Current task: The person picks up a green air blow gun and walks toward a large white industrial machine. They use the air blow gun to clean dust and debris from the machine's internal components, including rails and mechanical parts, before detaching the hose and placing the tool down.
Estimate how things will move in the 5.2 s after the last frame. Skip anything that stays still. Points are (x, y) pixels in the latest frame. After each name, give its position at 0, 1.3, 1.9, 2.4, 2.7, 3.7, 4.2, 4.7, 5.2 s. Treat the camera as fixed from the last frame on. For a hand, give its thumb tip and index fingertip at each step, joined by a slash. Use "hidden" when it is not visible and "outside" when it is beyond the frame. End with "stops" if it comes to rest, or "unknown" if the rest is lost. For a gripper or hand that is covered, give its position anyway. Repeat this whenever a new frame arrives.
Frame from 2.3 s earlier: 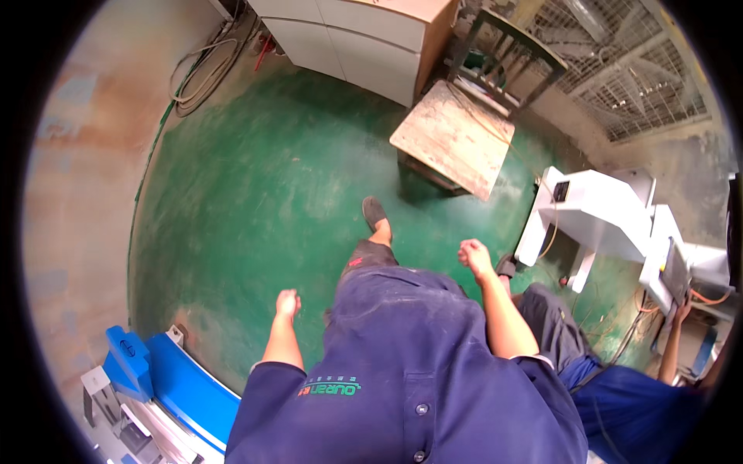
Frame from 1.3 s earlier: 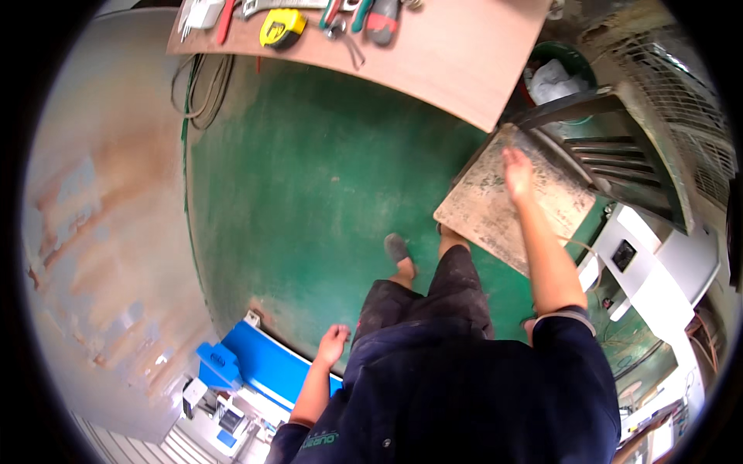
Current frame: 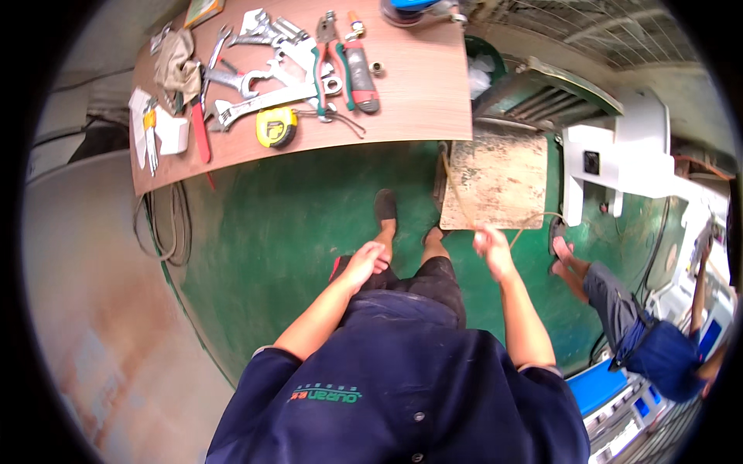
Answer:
green air blow gun: hidden (579, 342) (598, 372) (592, 360) (593, 361) (520, 394) (542, 380) (563, 375) (580, 361)
yellowish air hose: (511, 238) (550, 404) (557, 418) (562, 408) (567, 404) (555, 377) (560, 377) (578, 368) (586, 365)
left hand: (380, 246)/(385, 249) (586, 351)/(568, 358) (595, 388)/(579, 389) (582, 377)/(570, 377) (579, 380)/(569, 378) (531, 315)/(527, 304) (498, 284)/(498, 276) (563, 310)/(558, 306) (540, 301)/(535, 296)
right hand: (476, 235)/(470, 227) (530, 372)/(534, 366) (546, 387)/(553, 381) (548, 376)/(553, 373) (557, 371)/(559, 368) (525, 390)/(526, 386) (541, 378)/(539, 377) (562, 374)/(560, 372) (579, 360)/(577, 361)

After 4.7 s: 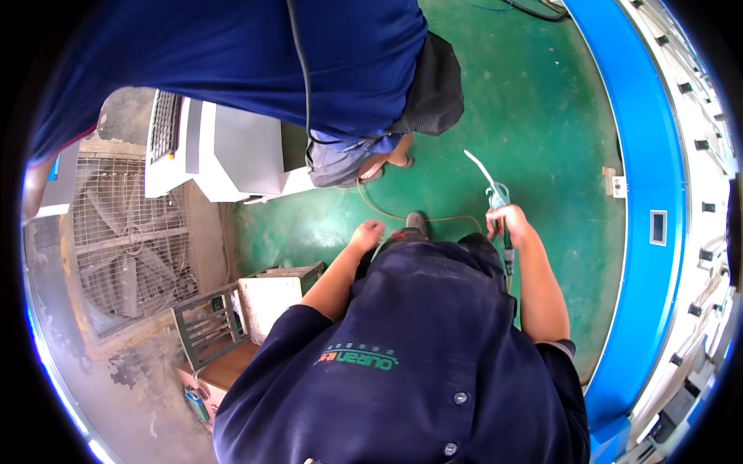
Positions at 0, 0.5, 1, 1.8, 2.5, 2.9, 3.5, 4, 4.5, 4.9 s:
green air blow gun: (499, 204) (483, 154) (553, 140) (494, 106) (463, 137) (463, 133) (606, 106) (538, 27) outside outside
yellowish air hose: (447, 218) (452, 191) (414, 44) (468, 99) (486, 127) (487, 124) (464, 108) (432, 86) outside outside
left hand: (382, 228)/(383, 231) (367, 273)/(366, 273) (431, 213)/(431, 218) (474, 189)/(478, 199) (456, 290)/(454, 300) (443, 286)/(442, 296) (476, 177)/(477, 189) (448, 88)/(454, 93) (522, 113)/(519, 123) (546, 134)/(544, 142)
right hand: (490, 213)/(488, 217) (478, 160)/(480, 167) (552, 152)/(550, 154) (505, 112)/(506, 115) (467, 143)/(474, 149) (470, 141)/(479, 145) (601, 108)/(599, 111) (536, 32)/(534, 34) outside outside

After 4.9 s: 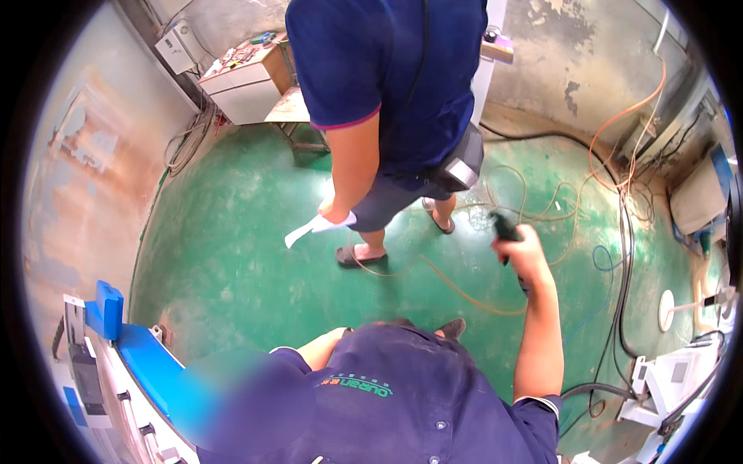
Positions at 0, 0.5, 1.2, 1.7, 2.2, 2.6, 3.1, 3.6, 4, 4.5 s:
green air blow gun: (505, 232) (377, 175) (406, 277) (471, 322) (505, 352) (538, 347) (559, 302) (587, 270) (631, 257) (659, 299)
yellowish air hose: (470, 299) (349, 287) (352, 305) (366, 292) (399, 254) (458, 203) (567, 247) (591, 238) (627, 211) (644, 233)
left hand: (355, 342)/(351, 340) (331, 346)/(331, 347) (332, 362)/(335, 364) (337, 358)/(337, 359) (370, 320)/(369, 323) (432, 274)/(429, 278) (544, 242)/(540, 247) (574, 237)/(571, 238) (612, 216)/(610, 217) (638, 222)/(637, 223)
right hand: (504, 234)/(504, 237) (374, 190)/(378, 193) (408, 295)/(411, 296) (473, 333)/(474, 337) (507, 365)/(510, 368) (528, 357)/(529, 362) (561, 311)/(561, 314) (592, 278)/(587, 280) (636, 265)/(630, 263) (659, 296)/(655, 301)

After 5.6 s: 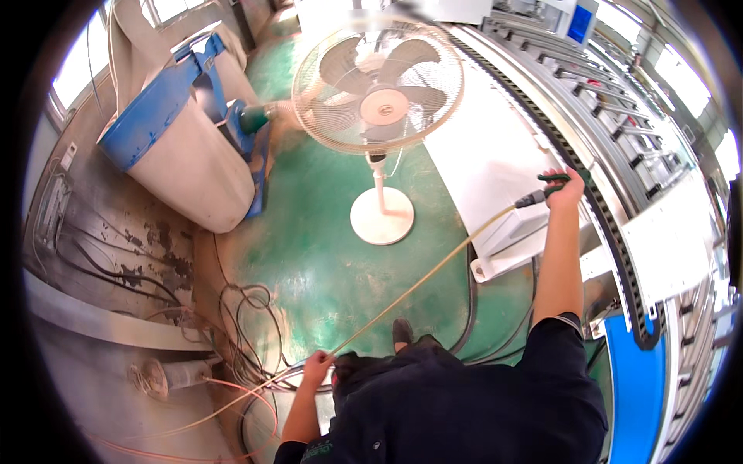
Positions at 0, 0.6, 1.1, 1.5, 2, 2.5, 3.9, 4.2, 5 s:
green air blow gun: (560, 182) (360, 213) (276, 151) (240, 119) (314, 64) (326, 25) (339, 8) (335, 8) (330, 9)
yellowish air hose: (418, 282) (265, 225) (251, 140) (228, 151) (296, 73) (277, 39) hidden hidden hidden
left hand: (335, 359)/(329, 361) (243, 278)/(247, 284) (240, 145)/(243, 148) (236, 120)/(239, 122) (287, 91)/(288, 96) (303, 41)/(302, 40) (329, 19)/(331, 20) (326, 19)/(328, 21) (324, 24)/(322, 24)
right hand: (563, 169)/(557, 171) (352, 217)/(351, 221) (267, 156)/(271, 159) (235, 118)/(235, 126) (309, 62)/(308, 65) (326, 22)/(322, 26) (332, 11)/(333, 9) (328, 11)/(329, 9) (327, 6)/(324, 9)

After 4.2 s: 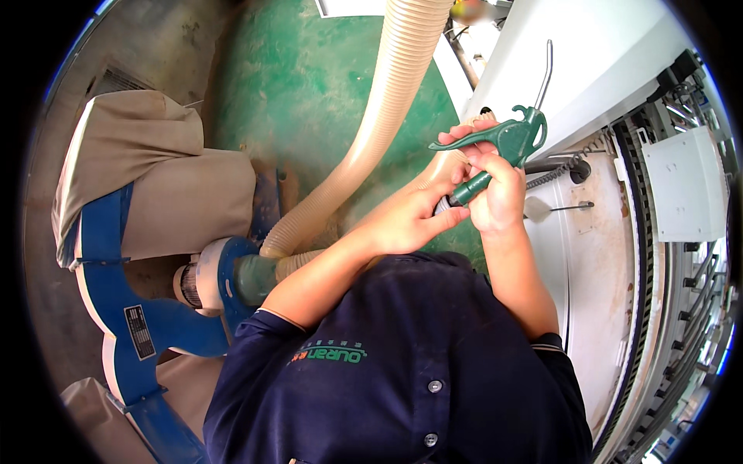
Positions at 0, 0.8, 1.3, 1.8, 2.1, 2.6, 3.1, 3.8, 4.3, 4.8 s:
green air blow gun: (511, 142) (489, 136) (554, 162) (557, 146) (562, 184) (596, 295) (558, 133) (638, 44) (349, 74) (365, 31)
yellowish air hose: hidden hidden hidden hidden hidden hidden hidden (400, 193) (274, 124) (316, 28)
left hand: (462, 211)/(464, 198) (452, 235)/(441, 237) (460, 225)/(452, 215) (473, 234)/(466, 224) (464, 248)/(454, 248) (454, 248)/(452, 236) (440, 219)/(429, 203) (316, 277)/(317, 288) (280, 175)/(287, 182) (306, 27)/(305, 37)
right hand: (480, 153)/(479, 122) (486, 127)/(462, 121) (555, 155)/(526, 114) (557, 139)/(524, 108) (562, 182)/(516, 137) (623, 343)/(633, 268) (560, 121)/(529, 82) (622, 35)/(611, 17) (343, 85)/(341, 78) (352, 34)/(353, 34)

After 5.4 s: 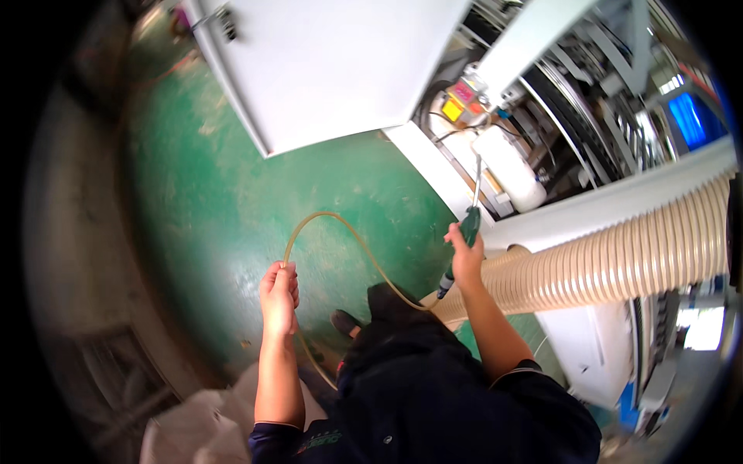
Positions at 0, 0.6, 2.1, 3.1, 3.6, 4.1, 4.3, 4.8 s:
green air blow gun: (468, 230) (516, 182) (556, 136) (597, 173) (553, 100) (591, 80) stops
yellowish air hose: (342, 220) (422, 128) (515, 139) (525, 149) (520, 137) (532, 126) stops
left hand: (288, 262)/(289, 273) (369, 122)/(365, 129) (472, 131)/(458, 129) (481, 124)/(469, 122) (483, 130)/(471, 127) (480, 126)/(468, 125) stops
right hand: (455, 225)/(456, 230) (512, 173)/(506, 177) (551, 130)/(547, 135) (591, 168)/(587, 171) (551, 101)/(549, 111) (588, 83)/(584, 90) (588, 81)/(586, 90) (590, 87)/(589, 95)

